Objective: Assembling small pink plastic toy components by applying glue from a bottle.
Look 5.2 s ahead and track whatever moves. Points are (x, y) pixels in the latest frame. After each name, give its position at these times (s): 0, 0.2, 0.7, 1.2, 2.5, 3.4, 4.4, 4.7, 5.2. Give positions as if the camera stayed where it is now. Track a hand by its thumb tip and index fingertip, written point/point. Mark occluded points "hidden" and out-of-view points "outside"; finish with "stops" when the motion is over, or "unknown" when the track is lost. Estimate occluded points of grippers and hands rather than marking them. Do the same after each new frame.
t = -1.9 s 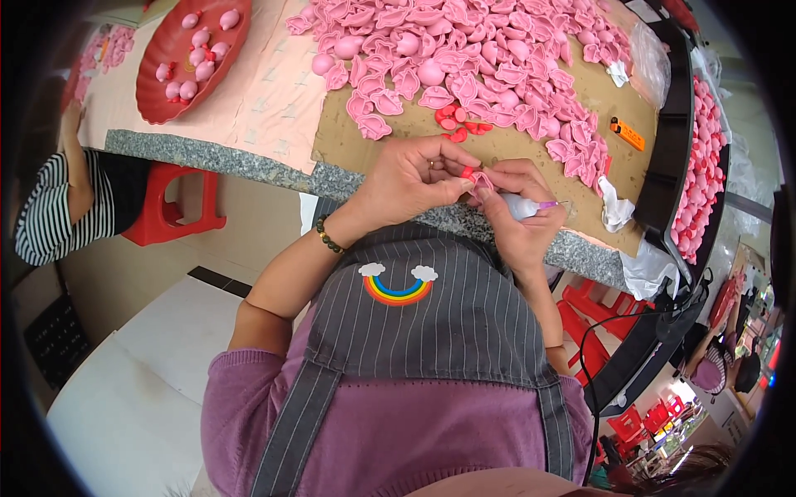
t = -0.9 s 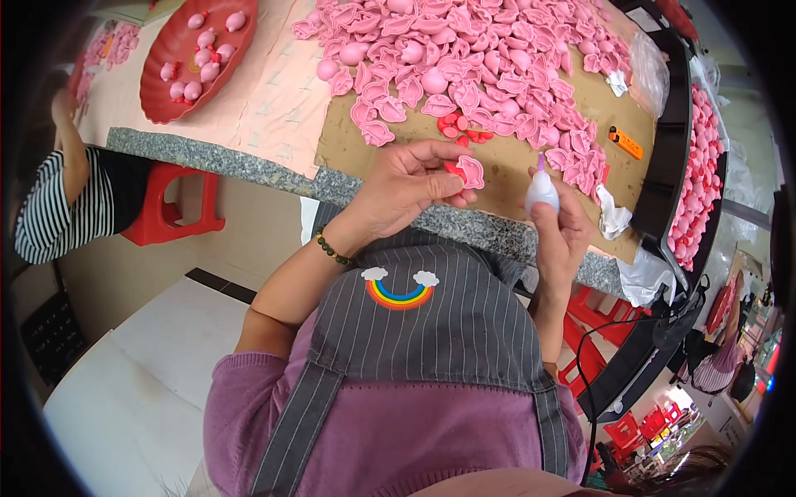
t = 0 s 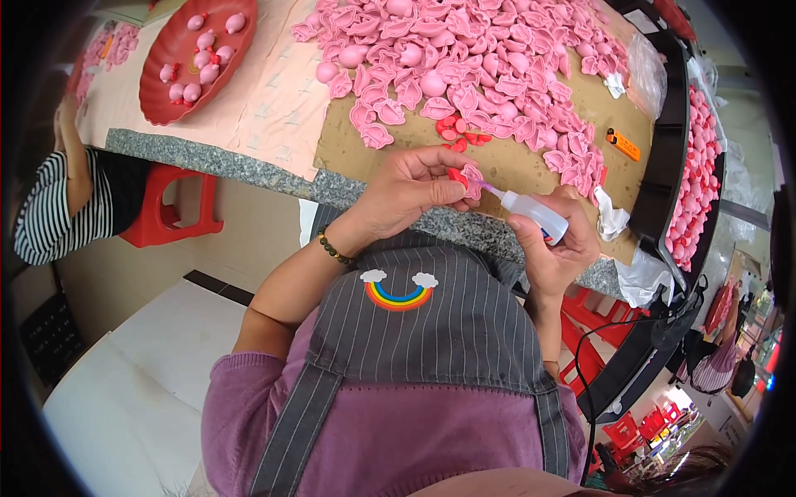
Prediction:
pink toy half-shell with red feet: (469, 181) (469, 182) (469, 181) hidden (468, 183) (462, 170) stops

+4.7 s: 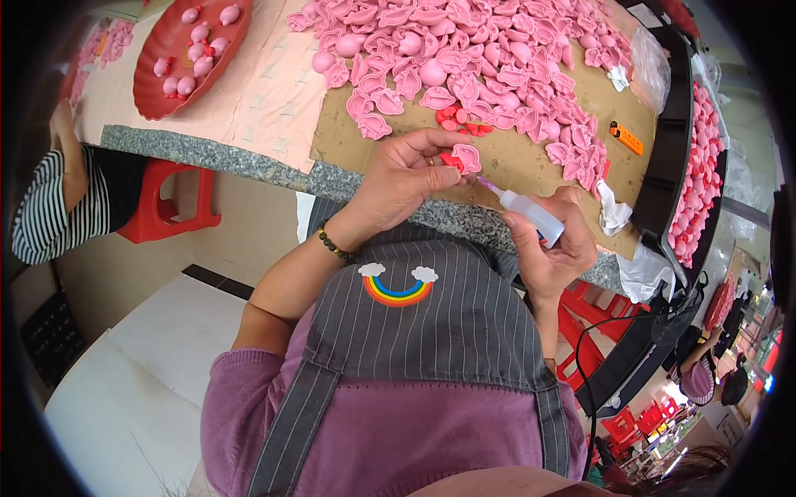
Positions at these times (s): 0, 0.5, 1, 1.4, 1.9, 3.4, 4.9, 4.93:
translucent glue bottle with purple nozzle: (532, 215) (536, 215) (538, 214) (543, 214) (538, 214) (532, 217) (554, 219) (559, 220)
right hand: (509, 212)/(531, 202) (515, 211)/(535, 203) (519, 210)/(538, 201) (520, 212)/(540, 203) (514, 214)/(535, 205) (507, 218)/(531, 206) (532, 225)/(552, 206) (539, 231)/(557, 208)

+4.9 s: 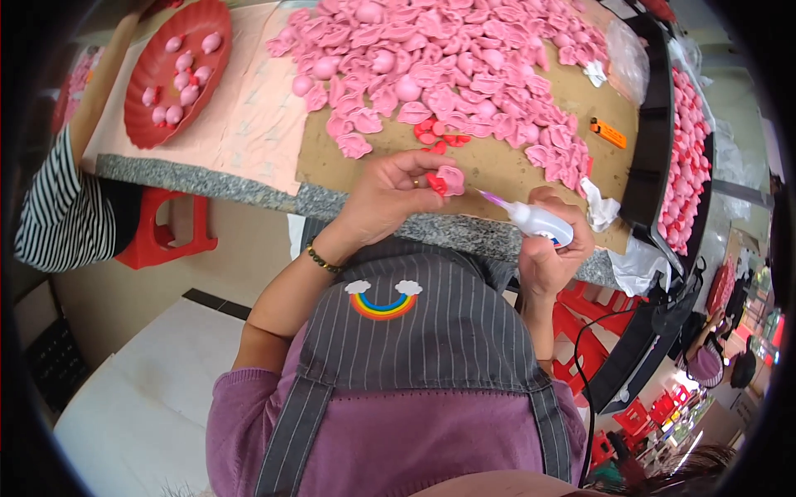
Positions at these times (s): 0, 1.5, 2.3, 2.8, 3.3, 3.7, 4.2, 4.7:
translucent glue bottle with purple nozzle: (541, 224) (566, 92) (575, 136) (513, 199) (518, 212) (519, 223) (514, 228) (517, 230)
pink toy half-shell with red feet: (448, 181) (443, 180) (447, 164) (450, 160) (454, 168) (461, 182) (463, 191) (468, 193)
rounded pink toy half-shell: hidden hidden (526, 128) (476, 174) (481, 186) stops
left hand: (440, 202)/(451, 163) (430, 191)/(443, 158) (439, 175)/(453, 142) (437, 169)/(452, 141) (439, 174)/(457, 149) (451, 197)/(465, 166) (454, 195)/(469, 170) (459, 201)/(472, 173)
right hand: (522, 236)/(539, 211) (544, 97)/(541, 89) (532, 125)/(531, 111) (482, 187)/(484, 164) (484, 203)/(488, 178) (484, 203)/(494, 181) (480, 205)/(487, 188) (483, 205)/(490, 192)

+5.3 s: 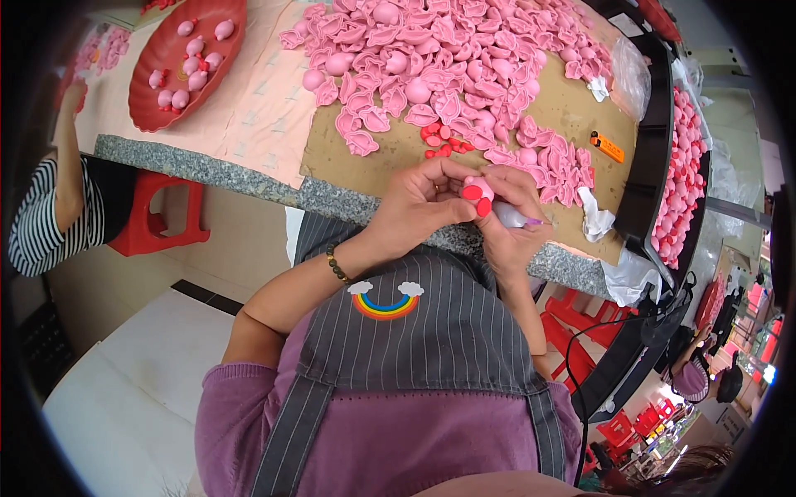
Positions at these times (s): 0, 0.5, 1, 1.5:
translucent glue bottle with purple nozzle: (510, 216) (501, 216) (500, 217) (491, 207)
pink toy half-shell with red feet: (474, 194) (465, 195) (464, 195) (456, 179)
rounded pink toy half-shell: (483, 190) (473, 195) (471, 195) (464, 185)
left hand: (469, 203)/(477, 177) (456, 196)/(466, 181) (456, 190)/(468, 179) (441, 178)/(461, 162)
right hand: (465, 206)/(484, 178) (454, 215)/(475, 183) (453, 211)/(474, 182) (442, 200)/(471, 163)

